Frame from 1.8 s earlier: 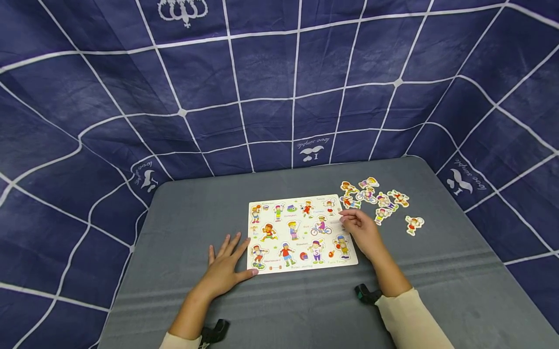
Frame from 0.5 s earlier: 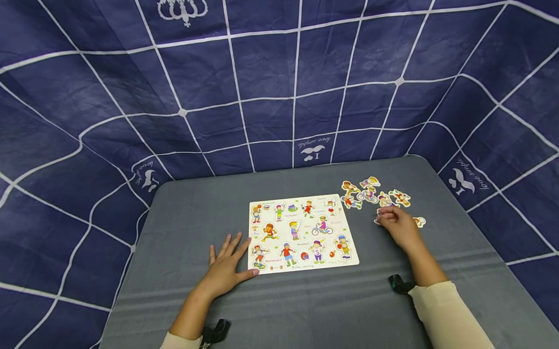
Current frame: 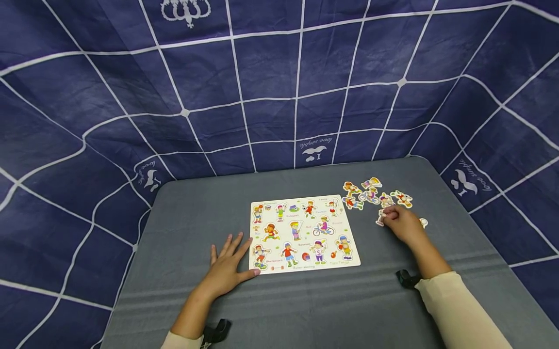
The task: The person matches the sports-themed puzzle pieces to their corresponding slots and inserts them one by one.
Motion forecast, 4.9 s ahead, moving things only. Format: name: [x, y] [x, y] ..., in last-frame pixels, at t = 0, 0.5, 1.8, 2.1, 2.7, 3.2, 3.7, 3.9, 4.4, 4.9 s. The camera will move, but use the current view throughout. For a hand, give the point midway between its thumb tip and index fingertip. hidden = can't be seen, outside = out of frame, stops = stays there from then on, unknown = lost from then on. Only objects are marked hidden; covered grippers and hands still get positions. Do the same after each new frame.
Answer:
jump-rope child puzzle piece: [383, 216] [383, 216] [382, 216] [376, 215] [366, 213] [354, 212] [340, 213] [335, 212] [321, 212] [306, 212]
right hand: [384, 217] [383, 217] [383, 216] [377, 214] [367, 213] [354, 212] [340, 213] [334, 214] [318, 212] [302, 213]

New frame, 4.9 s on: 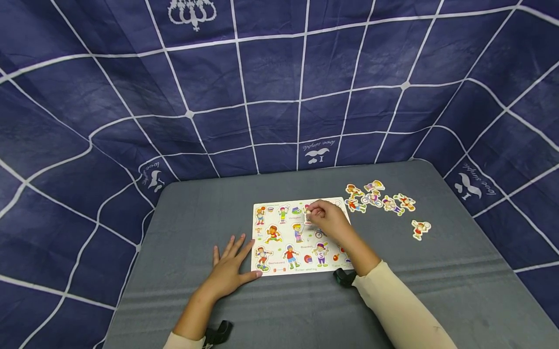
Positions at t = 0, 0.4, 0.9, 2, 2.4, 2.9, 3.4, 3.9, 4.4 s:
jump-rope child puzzle piece: [308, 214] [300, 212] [290, 210] [284, 214] stops
right hand: [305, 215] [295, 214] [285, 211] [279, 215] [280, 216] [279, 215] [285, 211] [295, 210] [306, 210]

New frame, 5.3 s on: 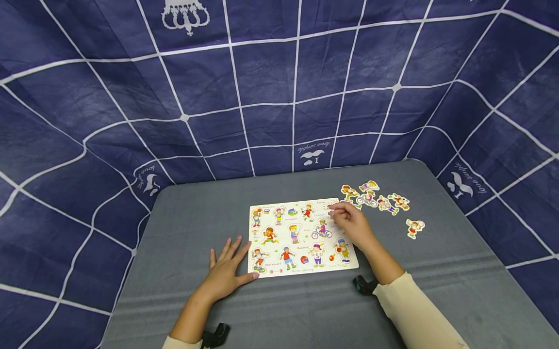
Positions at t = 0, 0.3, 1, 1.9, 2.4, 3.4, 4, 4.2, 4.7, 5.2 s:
red-outfit child puzzle piece: [414, 228] [414, 228] [414, 228] [414, 228] [414, 228] [413, 228] [407, 227] [403, 226] [393, 222] [382, 220]
right hand: [330, 213] [342, 214] [372, 218] [406, 227] [417, 231] [415, 231] [410, 230] [406, 229] [395, 223] [383, 220]

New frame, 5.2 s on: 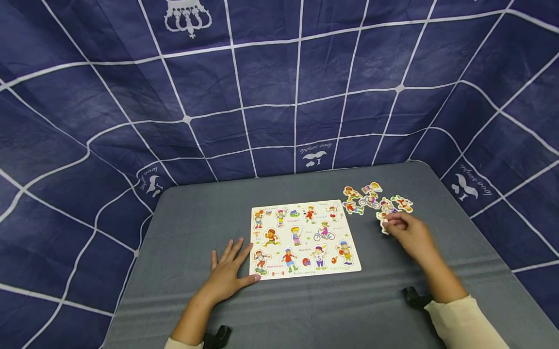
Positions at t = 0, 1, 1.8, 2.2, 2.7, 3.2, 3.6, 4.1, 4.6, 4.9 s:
red-outfit child puzzle piece: [385, 222] [365, 212] [349, 210] [342, 210] [336, 211] stops
right hand: [386, 222] [364, 213] [348, 211] [341, 211] [335, 213] [332, 213] [331, 213] [331, 214] [337, 212] [343, 210]

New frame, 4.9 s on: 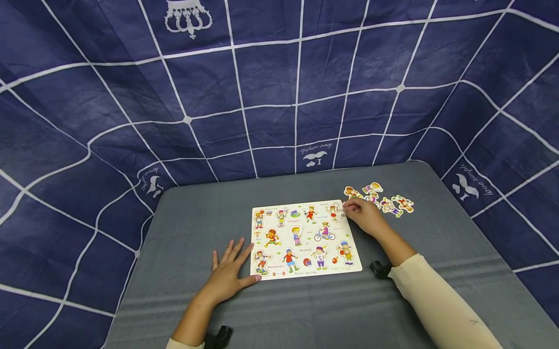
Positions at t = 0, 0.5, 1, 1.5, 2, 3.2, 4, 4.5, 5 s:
purple baseball player puzzle piece: [391, 207] [391, 207] [391, 207] [391, 207] [391, 207] [392, 207] [390, 212] [386, 213] [379, 219]
right hand: [343, 210] [353, 209] [368, 209] [382, 208] [391, 210] [393, 210] [392, 214] [389, 215] [382, 221]

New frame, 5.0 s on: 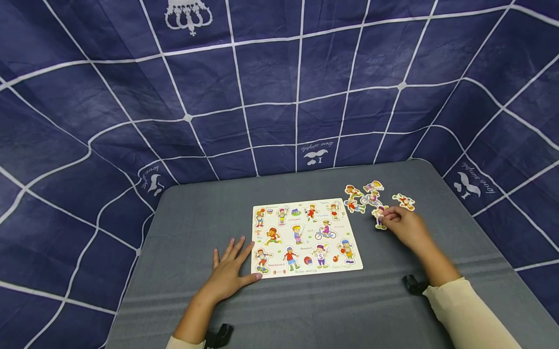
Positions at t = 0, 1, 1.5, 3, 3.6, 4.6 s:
purple baseball player puzzle piece: [380, 217] [358, 228] [345, 236] [321, 255] stops
right hand: [383, 219] [359, 231] [345, 238] [320, 257] stops

